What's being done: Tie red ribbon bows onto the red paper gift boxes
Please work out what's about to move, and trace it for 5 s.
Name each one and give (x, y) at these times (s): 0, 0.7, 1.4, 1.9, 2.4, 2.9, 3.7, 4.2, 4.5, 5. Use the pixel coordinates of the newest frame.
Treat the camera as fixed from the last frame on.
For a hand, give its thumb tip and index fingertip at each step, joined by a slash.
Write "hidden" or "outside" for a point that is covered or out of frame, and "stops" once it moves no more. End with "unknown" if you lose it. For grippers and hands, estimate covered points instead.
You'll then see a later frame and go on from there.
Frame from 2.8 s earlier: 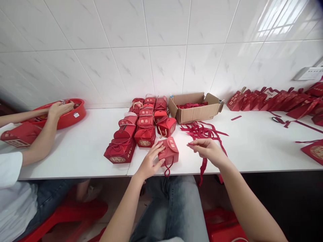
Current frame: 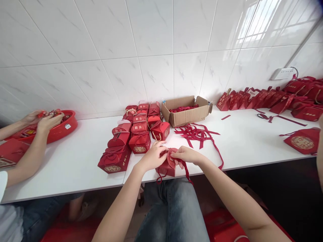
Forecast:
red satin ribbon: (185, 168) (186, 165) (177, 163) (180, 149) (173, 165) (171, 163) (168, 161) (162, 154) (162, 155) (166, 154)
left hand: (167, 154)/(170, 152) (167, 153)/(171, 152) (162, 123)/(164, 126) (162, 161)/(162, 155) (153, 156)/(151, 153) (154, 157)/(152, 151) (151, 147)/(150, 151) (110, 124)/(111, 126) (103, 130)/(103, 131) (109, 127)/(108, 130)
right hand: (170, 155)/(178, 167) (168, 150)/(175, 161) (169, 145)/(164, 136) (222, 114)/(209, 122) (156, 151)/(167, 155) (157, 154)/(165, 157) (162, 143)/(166, 150) (183, 171)/(169, 185) (183, 171)/(182, 178) (199, 128)/(192, 130)

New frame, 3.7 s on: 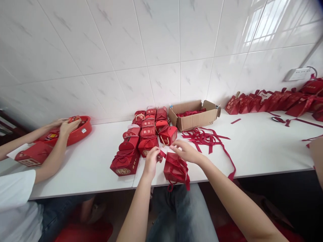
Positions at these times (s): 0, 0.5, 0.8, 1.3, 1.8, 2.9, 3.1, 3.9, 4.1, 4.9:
red satin ribbon: (178, 165) (171, 157) (171, 158) (175, 157) (176, 157) (176, 142) (179, 142) (174, 141) stops
left hand: (160, 150)/(159, 154) (124, 128)/(125, 130) (118, 133)/(118, 134) (123, 131)/(122, 133) (151, 118)/(151, 121) (177, 119)/(173, 120) (176, 115)/(172, 121) (175, 123)/(178, 130) (174, 125)/(174, 129) (169, 124)/(169, 126)
right hand: (171, 147)/(175, 153) (192, 175)/(178, 189) (192, 176)/(192, 183) (208, 132)/(201, 134) (186, 123)/(186, 128) (177, 118)/(176, 128) (178, 119)/(175, 127) (182, 127)/(175, 134) (183, 128)/(172, 132) (178, 124)/(175, 124)

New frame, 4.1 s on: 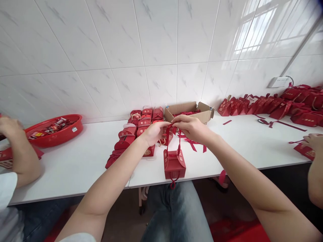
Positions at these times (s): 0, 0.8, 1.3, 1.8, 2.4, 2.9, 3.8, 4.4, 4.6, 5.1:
red satin ribbon: (172, 140) (173, 137) (175, 138) (171, 156) (175, 154) (175, 159) (177, 161) (176, 153) (176, 153) (172, 156)
left hand: (172, 124)/(172, 127) (168, 122)/(168, 124) (151, 129)/(151, 130) (128, 158)/(128, 162) (132, 147)/(132, 149) (137, 141)/(137, 138) (170, 160)/(170, 160) (174, 149)/(175, 148) (176, 148)/(175, 149) (164, 157)/(160, 158)
right hand: (181, 126)/(170, 130) (177, 123)/(174, 123) (193, 135)/(195, 141) (216, 156)/(220, 163) (230, 160)/(233, 165) (230, 170)/(228, 165) (185, 162)/(188, 164) (180, 151)/(177, 149) (176, 153)/(176, 151) (173, 156)/(172, 160)

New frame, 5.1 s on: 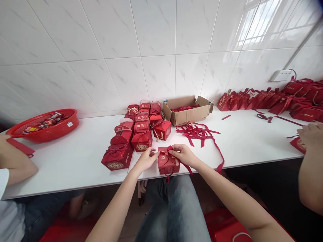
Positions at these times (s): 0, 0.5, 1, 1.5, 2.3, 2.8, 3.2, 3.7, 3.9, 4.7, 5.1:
red paper gift box: (169, 161) (169, 162) (169, 164) (169, 164) (169, 164) (168, 163) (166, 166) (166, 166) (166, 167) stops
red satin ribbon: (169, 151) (169, 148) (167, 151) (167, 150) (168, 151) (168, 155) (167, 155) (167, 156) (166, 156) (164, 159) (164, 159)
left hand: (160, 153)/(157, 154) (170, 143)/(171, 145) (164, 152)/(162, 153) (167, 153)/(165, 153) (164, 152)/(164, 152) (165, 156)/(167, 153) (161, 157)/(165, 156) (162, 157)/(166, 154) (161, 158)/(166, 154) (158, 157)/(162, 157) (158, 157)/(161, 158)
right hand: (169, 151)/(169, 155) (166, 157)/(168, 160) (167, 152)/(166, 156) (168, 151)/(172, 146) (170, 152)/(168, 154) (167, 153)/(166, 157) (173, 154)/(172, 149) (176, 153)/(169, 150) (171, 153)/(163, 149) (175, 158)/(163, 156) (172, 158)/(163, 154)

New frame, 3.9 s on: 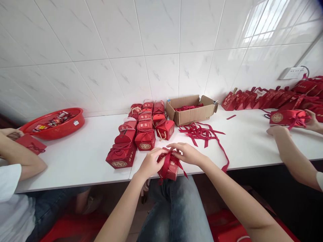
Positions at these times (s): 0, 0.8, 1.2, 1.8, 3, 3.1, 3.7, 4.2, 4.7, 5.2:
left hand: (164, 156)/(169, 153) (161, 156)/(165, 156) (161, 156)/(164, 157) (168, 155)/(162, 157) (170, 156)/(161, 158) (170, 156)/(165, 159) (168, 157)/(166, 160) (168, 159)/(158, 163) (163, 152)/(163, 158) (162, 150)/(164, 153)
right hand: (174, 153)/(166, 148) (178, 157)/(166, 155) (175, 157)/(166, 153) (173, 157)/(169, 159) (174, 156)/(170, 154) (173, 154)/(170, 154) (172, 156)/(173, 156) (173, 156)/(173, 157) (175, 152)/(176, 152) (176, 151)/(177, 152)

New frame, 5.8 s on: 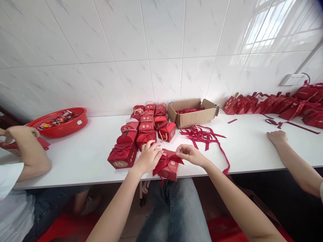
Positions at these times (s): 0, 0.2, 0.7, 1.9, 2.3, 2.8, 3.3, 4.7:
red paper gift box: (168, 166) (168, 166) (167, 166) (168, 167) (167, 166) (169, 164) (212, 143) (240, 110)
red satin ribbon: (168, 159) (168, 158) (167, 158) (170, 158) (170, 160) (169, 158) (210, 135) (243, 105)
pile of loose red ribbons: (202, 136) (202, 136) (202, 136) (202, 136) (202, 136) (202, 136) (202, 136) (210, 117)
left hand: (162, 152)/(163, 155) (164, 155)/(162, 157) (165, 153)/(158, 158) (170, 159)/(167, 160) (170, 160)/(166, 161) (155, 153)/(153, 150) (155, 156)/(152, 156) unknown
right hand: (176, 155)/(177, 155) (175, 158)/(176, 157) (175, 154)/(176, 154) (175, 153)/(175, 153) (175, 149)/(181, 150) (180, 181)/(181, 146) (201, 156)/(223, 150) (226, 115)/(229, 113)

